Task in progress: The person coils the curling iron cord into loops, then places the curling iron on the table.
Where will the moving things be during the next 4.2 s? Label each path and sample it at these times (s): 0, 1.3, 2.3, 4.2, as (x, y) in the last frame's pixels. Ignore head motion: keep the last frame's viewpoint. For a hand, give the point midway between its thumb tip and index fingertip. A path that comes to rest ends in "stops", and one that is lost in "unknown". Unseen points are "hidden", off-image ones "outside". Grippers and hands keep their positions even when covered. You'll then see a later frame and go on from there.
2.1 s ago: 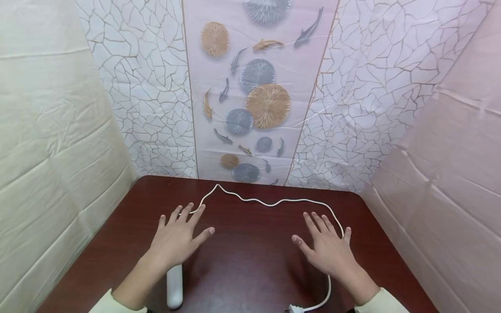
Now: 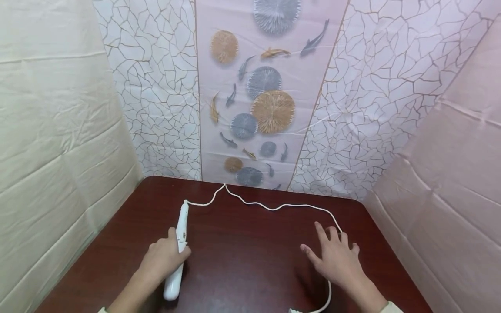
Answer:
white curling iron with cord: (180, 247) (221, 227) (237, 227) (242, 230)
left hand: (186, 242) (225, 228) (240, 227) (243, 229)
right hand: (313, 232) (274, 210) (284, 223) (289, 218)

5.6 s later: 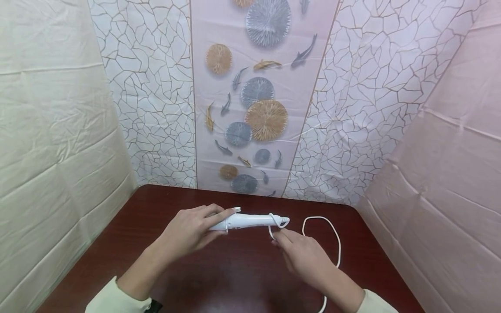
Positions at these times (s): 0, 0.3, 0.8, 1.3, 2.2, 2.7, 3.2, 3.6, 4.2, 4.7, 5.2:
white curling iron with cord: (235, 222) (235, 224) (238, 226) (240, 230) (239, 226) (241, 228) (241, 229) (240, 232) (241, 228) (240, 223) (236, 215)
left hand: (236, 221) (236, 223) (238, 225) (241, 227) (243, 225) (246, 228) (245, 228) (242, 230) (242, 228) (241, 222) (237, 214)

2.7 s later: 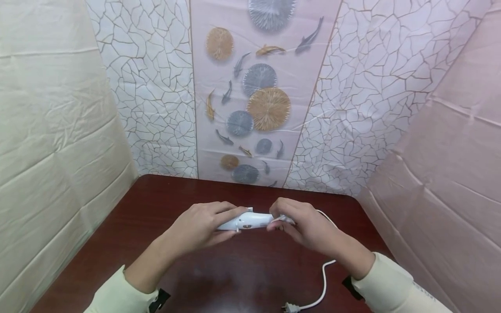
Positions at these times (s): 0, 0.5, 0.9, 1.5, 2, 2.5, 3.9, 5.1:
white curling iron with cord: (243, 221) (243, 222) (242, 225) (243, 220) (242, 215) (238, 207) (240, 221) (243, 218)
left hand: (248, 220) (247, 221) (244, 222) (244, 221) (243, 215) (239, 206) (241, 222) (244, 214)
right hand: (277, 224) (283, 222) (286, 215) (285, 214) (286, 225) (278, 234) (287, 212) (284, 213)

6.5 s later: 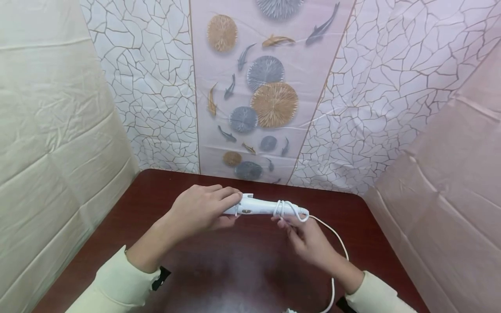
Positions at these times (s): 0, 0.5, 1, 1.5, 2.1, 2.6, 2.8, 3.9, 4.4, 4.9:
white curling iron with cord: (245, 205) (245, 205) (247, 210) (249, 213) (249, 214) (251, 213) (250, 211) (249, 209) (248, 210) (248, 217)
left hand: (242, 206) (241, 207) (243, 210) (245, 214) (246, 215) (248, 213) (246, 211) (244, 211) (244, 214) (244, 216)
right hand: (283, 220) (279, 233) (283, 221) (290, 206) (289, 205) (284, 219) (280, 222) (279, 229) (286, 217) (283, 204)

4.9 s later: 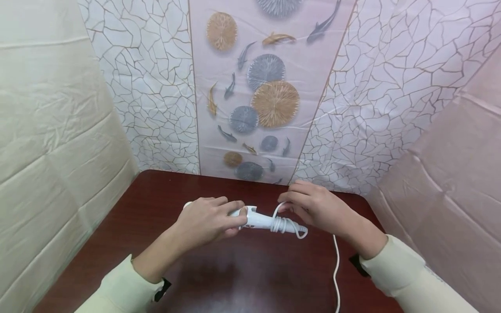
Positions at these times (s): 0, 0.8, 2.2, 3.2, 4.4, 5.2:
right hand: (284, 205) (281, 221) (279, 233) (285, 208) (277, 224) (264, 240)

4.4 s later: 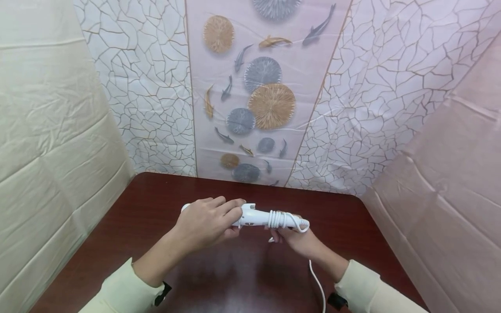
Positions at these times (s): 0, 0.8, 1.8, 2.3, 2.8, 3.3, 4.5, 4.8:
right hand: (275, 225) (262, 240) (273, 231) (281, 218) (275, 212) (270, 223) (262, 253) (264, 259)

